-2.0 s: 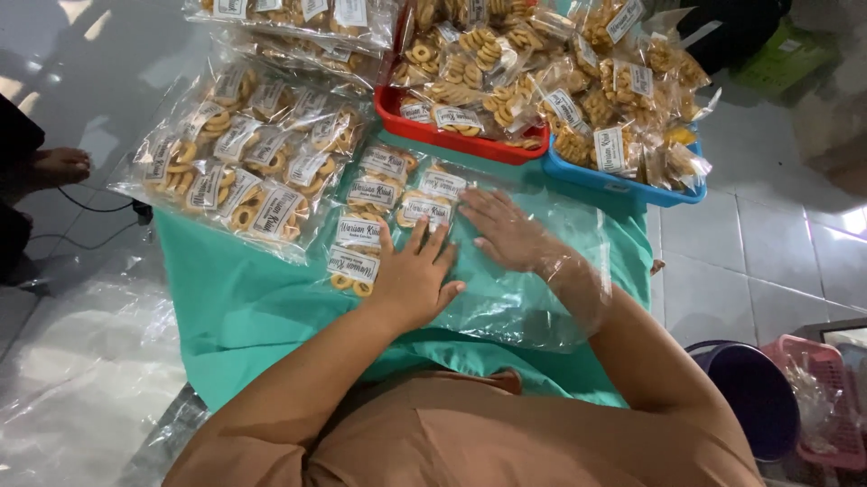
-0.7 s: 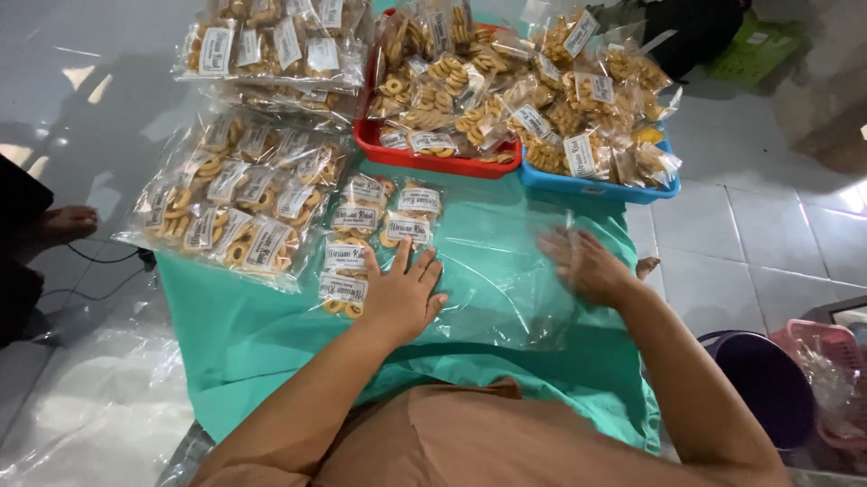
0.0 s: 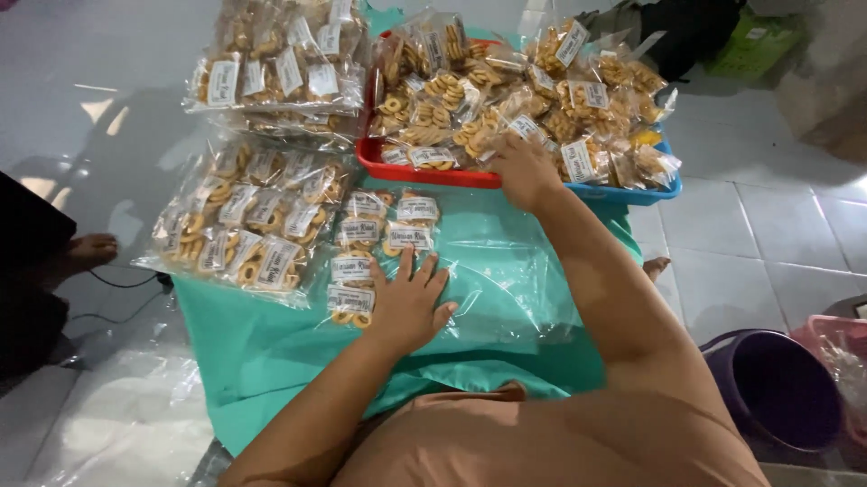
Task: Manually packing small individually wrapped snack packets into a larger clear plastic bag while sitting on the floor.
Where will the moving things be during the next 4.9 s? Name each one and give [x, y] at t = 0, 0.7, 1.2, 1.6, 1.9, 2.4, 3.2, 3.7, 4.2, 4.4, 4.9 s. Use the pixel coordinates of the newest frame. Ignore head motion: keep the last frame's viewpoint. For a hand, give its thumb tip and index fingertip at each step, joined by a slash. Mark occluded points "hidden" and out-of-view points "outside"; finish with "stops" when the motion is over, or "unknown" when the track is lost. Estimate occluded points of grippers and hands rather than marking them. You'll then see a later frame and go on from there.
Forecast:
small labelled ring-snack packet: [433, 158] [519, 249] [444, 301] [460, 300] [473, 315] [473, 300] [610, 260] [584, 263] [526, 268] [476, 274] [420, 273]
small labelled ring-snack packet: hidden hidden [511, 176] [496, 150] stops
left hand: [453, 303]/[443, 272] [486, 265]/[445, 219] [451, 275]/[447, 276] [457, 280]/[453, 276] [452, 279]/[468, 275] [447, 278]/[453, 271] [510, 323]/[514, 287] [507, 313]/[500, 285] [523, 322]/[520, 280] [533, 326]/[526, 278] [473, 340]/[476, 283]
right hand: [501, 177]/[491, 169] [556, 235]/[537, 225] [543, 180]/[541, 162] [483, 275]/[480, 243] [498, 296]/[478, 293] [495, 321]/[478, 288] [634, 259]/[646, 230] [601, 262]/[607, 254] [559, 258]/[545, 259] [537, 268]/[516, 263] [470, 305]/[447, 278]

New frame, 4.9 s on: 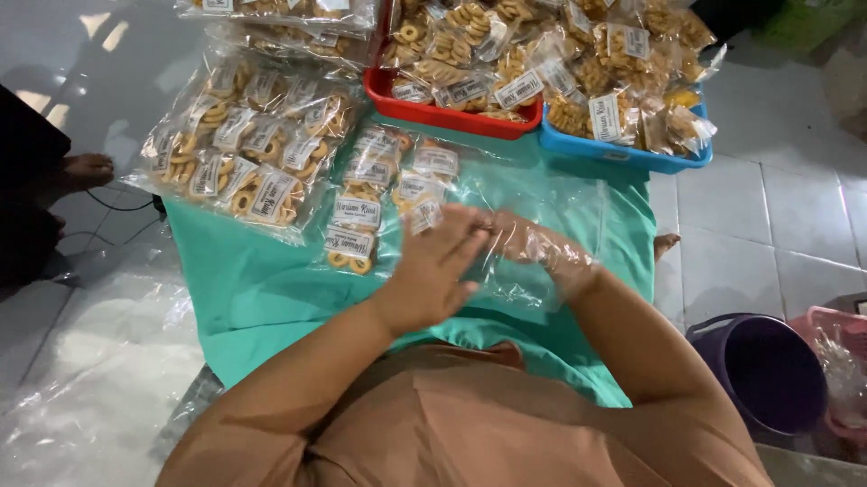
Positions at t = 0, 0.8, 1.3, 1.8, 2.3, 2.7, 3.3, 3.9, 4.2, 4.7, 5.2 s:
small labelled ring-snack packet: [516, 89] [516, 89] [516, 89] [516, 89] [516, 89] [516, 89] [516, 89] [516, 89] [516, 89] [513, 92] [502, 229]
left hand: [475, 289]/[485, 231] [413, 258]/[407, 220] [423, 264]/[409, 222] [438, 266]/[442, 231] [437, 263]/[440, 230] [451, 247]/[451, 214] [468, 247]/[462, 208] [471, 248]/[466, 207] [457, 241]/[451, 198] [457, 236]/[450, 177] [498, 244]/[493, 203]
right hand: [474, 255]/[453, 225] [474, 251]/[439, 247] [465, 252]/[437, 220] [457, 210]/[442, 169] [533, 229]/[520, 194] [632, 192]/[630, 160] [459, 205]/[466, 172] [580, 211]/[599, 187] [593, 153]/[603, 134] [525, 94]/[528, 82] [519, 213]/[509, 187]

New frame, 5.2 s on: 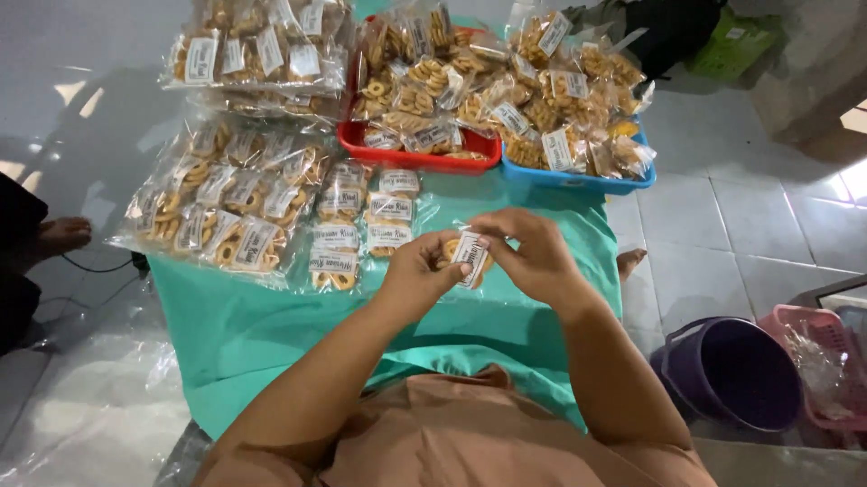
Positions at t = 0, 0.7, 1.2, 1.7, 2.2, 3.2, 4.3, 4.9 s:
small labelled ring-snack packet: [467, 257] [463, 270] [456, 270] [542, 238] [603, 237] [535, 262] [424, 268] [406, 271]
left hand: [468, 272]/[460, 235] [455, 265]/[447, 249] [449, 272]/[445, 261] [490, 297]/[485, 269] [501, 306]/[491, 270] [505, 311]/[508, 268] [375, 308]/[386, 307] [372, 291]/[382, 296]
right hand: [483, 242]/[471, 220] [490, 264]/[498, 220] [487, 271]/[493, 232] [566, 239]/[575, 207] [623, 239]/[631, 222] [558, 261]/[553, 241] [518, 228]/[450, 246] [459, 268]/[434, 257]

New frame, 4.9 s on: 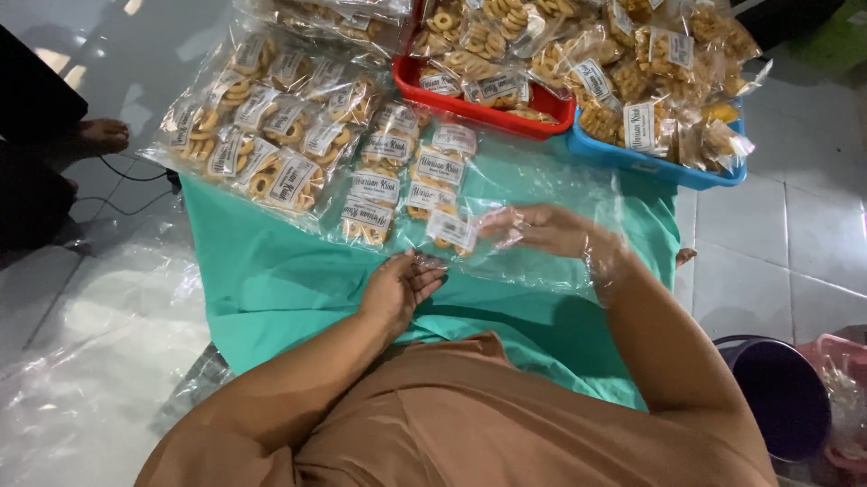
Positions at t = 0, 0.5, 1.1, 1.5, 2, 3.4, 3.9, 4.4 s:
large clear plastic bag: [477, 200] [479, 202] [477, 209] [476, 208] [476, 203] [493, 221] [493, 221] [481, 214]
small labelled ring-snack packet: [451, 231] [426, 240] [415, 241] [414, 240] [414, 236] [419, 241] stops
left hand: [411, 246]/[419, 252] [411, 246]/[422, 252] [414, 246]/[425, 258] [412, 247]/[424, 256] [411, 247]/[421, 252] [442, 283]/[467, 286] [428, 250]/[467, 276] [438, 257]/[471, 277]
right hand: [510, 238]/[483, 221] [494, 241]/[471, 243] [498, 250]/[463, 229] [477, 209]/[458, 190] [471, 179]/[462, 145] outside [535, 198]/[551, 141] [498, 207]/[501, 180]

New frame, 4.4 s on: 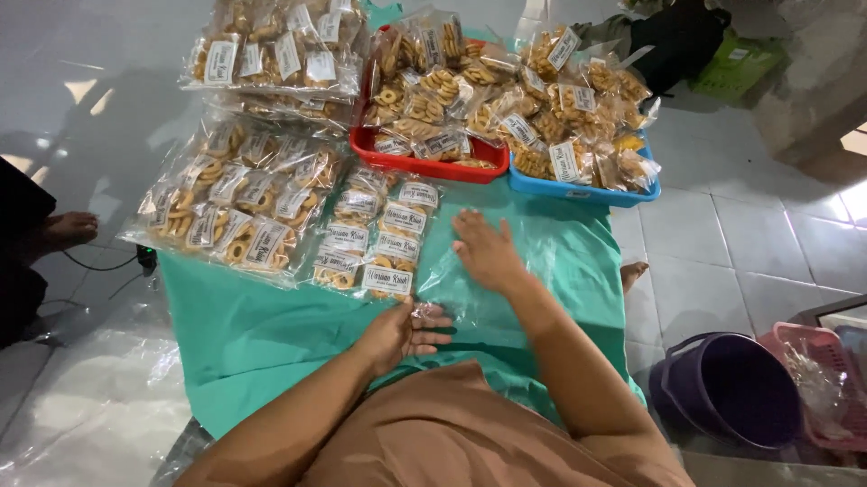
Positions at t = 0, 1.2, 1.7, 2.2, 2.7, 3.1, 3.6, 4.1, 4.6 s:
small labelled ring-snack packet: [474, 164] [480, 158] [474, 169] [443, 293] [585, 233] [618, 243] [590, 233] [554, 240] [553, 243]
left hand: [408, 295]/[441, 310] [420, 328]/[440, 342] [417, 322]/[434, 325] [432, 296]/[425, 281] [513, 305]/[510, 273] [538, 306]/[525, 272] [536, 277]/[524, 242] [539, 278]/[530, 242] [539, 243]/[516, 220]
right hand: [456, 243]/[454, 219] [486, 169]/[477, 165] [493, 165]/[478, 160] [466, 281]/[453, 262] [601, 245]/[618, 226] [641, 251]/[656, 238] [613, 240]/[626, 236] [575, 244]/[570, 235] [574, 253]/[574, 242]

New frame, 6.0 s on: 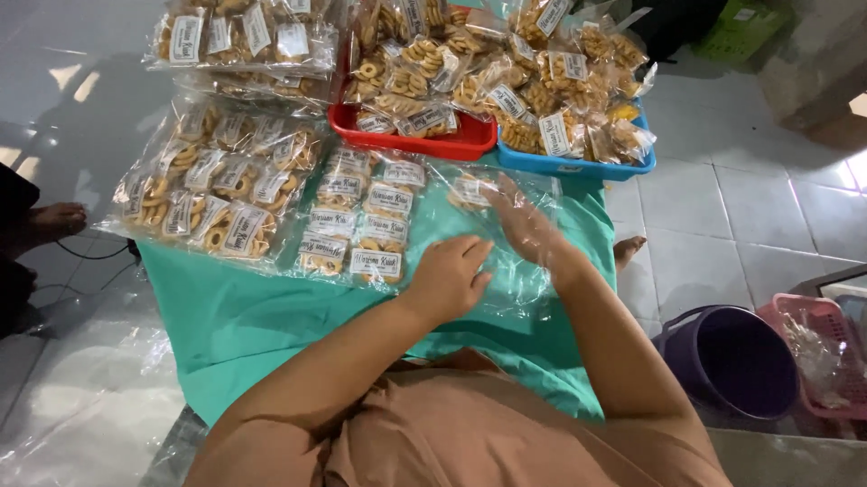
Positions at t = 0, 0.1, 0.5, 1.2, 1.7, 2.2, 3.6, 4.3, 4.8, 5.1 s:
small labelled ring-snack packet: [473, 192] [470, 191] [466, 190] [445, 176] stops
small labelled ring-snack packet: [508, 101] [508, 101] [508, 101] [508, 101] [508, 101] [500, 98] [470, 246] [570, 212] [587, 232] [572, 220]
left hand: [490, 273]/[495, 242] [478, 287]/[478, 258] [473, 296]/[473, 269] [474, 301]/[474, 271] [472, 306]/[473, 270] [473, 308]/[475, 272] [461, 242]/[458, 238] [505, 282]/[508, 247] [510, 287]/[506, 255] [513, 281]/[509, 248]
right hand: [490, 198]/[486, 179] [502, 220]/[486, 190] [499, 225]/[485, 203] [486, 221]/[472, 189] [561, 154]/[552, 151] [481, 129]/[493, 123] [485, 259]/[493, 226] [590, 224]/[616, 203] [600, 239]/[596, 231] [587, 231]/[585, 224]

